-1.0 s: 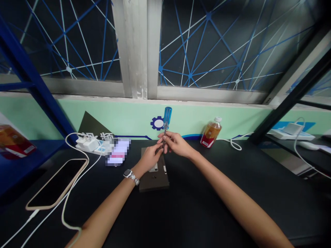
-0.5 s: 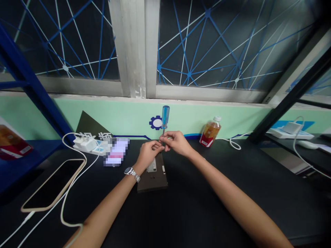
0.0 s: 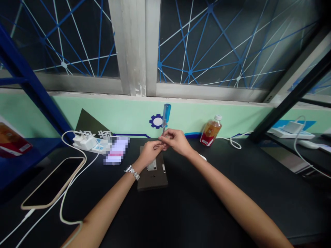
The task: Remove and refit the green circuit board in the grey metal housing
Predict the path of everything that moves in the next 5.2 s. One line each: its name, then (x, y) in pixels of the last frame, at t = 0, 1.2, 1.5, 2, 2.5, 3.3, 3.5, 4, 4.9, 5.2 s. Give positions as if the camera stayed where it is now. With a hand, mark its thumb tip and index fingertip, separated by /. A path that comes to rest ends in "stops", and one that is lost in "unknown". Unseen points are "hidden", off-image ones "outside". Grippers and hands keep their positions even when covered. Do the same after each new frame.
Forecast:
blue-handled screwdriver: (165, 122) (164, 123) (164, 122) (163, 122) (165, 122) (169, 123) (171, 121) (191, 141) (188, 146) (189, 146)
left hand: (166, 146)/(168, 147) (163, 147)/(165, 144) (166, 146)/(167, 148) (162, 146)/(164, 146) (164, 147)/(165, 147) (163, 146)/(164, 147) (164, 146)/(163, 146) (156, 159)/(156, 155) (156, 159)/(157, 160) (157, 160)/(157, 161)
right hand: (160, 139)/(163, 140) (160, 138)/(158, 138) (159, 139)/(160, 138) (160, 139)/(157, 136) (160, 138)/(161, 138) (162, 137)/(161, 139) (163, 134)/(161, 136) (176, 147)/(183, 145) (177, 149)/(183, 148) (177, 149)/(184, 148)

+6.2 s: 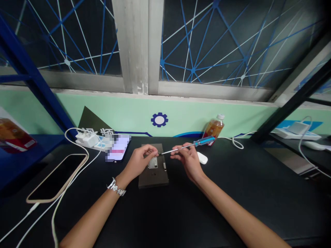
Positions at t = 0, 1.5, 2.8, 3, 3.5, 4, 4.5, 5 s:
blue-handled screwdriver: (191, 145) (193, 145) (185, 155) (182, 147) stops
grey metal housing base with green circuit board: (154, 167) (154, 167) (161, 165) (162, 166) (161, 151) (148, 174) stops
left hand: (157, 152)/(157, 153) (131, 154)/(126, 161) (150, 154)/(145, 161) (151, 155)/(147, 163) (150, 146)/(145, 155) unknown
right hand: (179, 146)/(186, 146) (180, 148)/(186, 147) (182, 158)/(189, 161) (172, 161)/(177, 161) (172, 158)/(171, 151) (178, 170)/(174, 162) (174, 158)/(172, 158) (171, 158)/(174, 164)

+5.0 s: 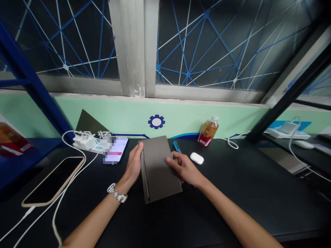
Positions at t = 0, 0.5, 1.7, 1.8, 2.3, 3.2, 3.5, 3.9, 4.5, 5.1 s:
blue-handled screwdriver: (177, 148) (177, 148) (177, 148) (177, 148) (179, 156) (159, 124) (159, 125) (160, 127) (159, 128) (158, 128)
grey metal housing base with green circuit board: (145, 176) (149, 177) (159, 178) (160, 177) (159, 179) (158, 182) stops
grey metal housing cover: (161, 168) hidden (141, 145) (141, 145) (149, 143) stops
left hand: (143, 143)/(149, 144) (142, 143)/(149, 144) (147, 155)/(149, 155) (147, 155)/(149, 155) (157, 150)/(157, 151) (160, 150)/(164, 150) (161, 150)/(164, 148) (163, 151)/(164, 151) (162, 151)/(162, 151) (160, 151)/(162, 152)
right hand: (167, 158)/(170, 164) (173, 154)/(176, 161) (156, 148)/(154, 147) (157, 148)/(154, 146) (174, 157)/(182, 155) (160, 125)/(167, 124) (159, 126)/(166, 125) (159, 129)/(163, 128) (156, 130)/(168, 134) (155, 130)/(161, 133)

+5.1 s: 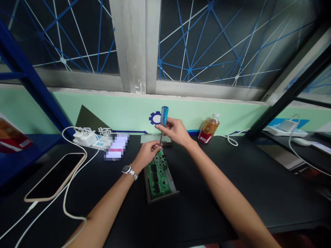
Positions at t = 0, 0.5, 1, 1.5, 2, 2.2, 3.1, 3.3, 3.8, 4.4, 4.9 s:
right hand: (157, 127)/(163, 129) (159, 128)/(162, 129) (159, 135)/(162, 133) (159, 136)/(158, 137) (159, 137)/(159, 135) (160, 138)/(161, 139) (159, 138)/(161, 137) (160, 139)/(161, 137) (157, 140)/(157, 140) (161, 138)/(160, 137) (157, 140)/(156, 140)

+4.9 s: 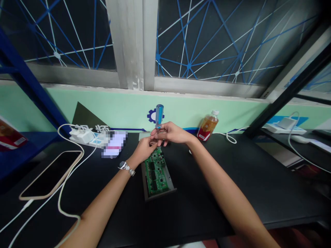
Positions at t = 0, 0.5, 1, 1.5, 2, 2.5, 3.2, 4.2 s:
blue-handled screwdriver: (159, 122) (160, 121) (159, 121) (171, 117) (186, 143) (185, 145) (181, 146) (186, 145)
left hand: (161, 143)/(162, 144) (161, 144)/(161, 143) (162, 143)/(162, 144) (154, 146)/(155, 143) (152, 155)/(152, 153) (152, 155)/(153, 155) (149, 154)/(150, 154) (131, 151)/(131, 152)
right hand: (154, 137)/(153, 137) (158, 136)/(158, 135) (156, 137)/(157, 135) (163, 130)/(163, 132) (175, 147)/(180, 144) (175, 148)/(180, 146) (173, 147)/(176, 146) (178, 143)/(179, 148)

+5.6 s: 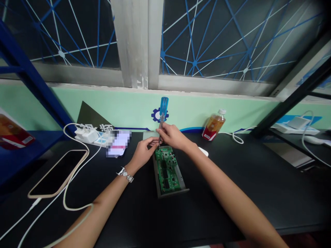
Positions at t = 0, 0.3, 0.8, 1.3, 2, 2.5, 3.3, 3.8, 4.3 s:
blue-handled screwdriver: (162, 117) (161, 119) (160, 120) (161, 122) (160, 122) (159, 121) (159, 120) (156, 120) (159, 120)
left hand: (159, 143)/(163, 140) (159, 144)/(160, 144) (159, 145)/(161, 143) (159, 145)/(162, 144) (158, 158)/(158, 149) (160, 155)/(158, 144) (160, 143)/(160, 141) stops
right hand: (158, 130)/(161, 135) (157, 132)/(160, 136) (155, 135)/(157, 137) (153, 124)/(164, 128) (154, 124)/(163, 129) (154, 125)/(161, 129) (155, 134)/(159, 135) (152, 137)/(151, 135) (155, 135)/(158, 133)

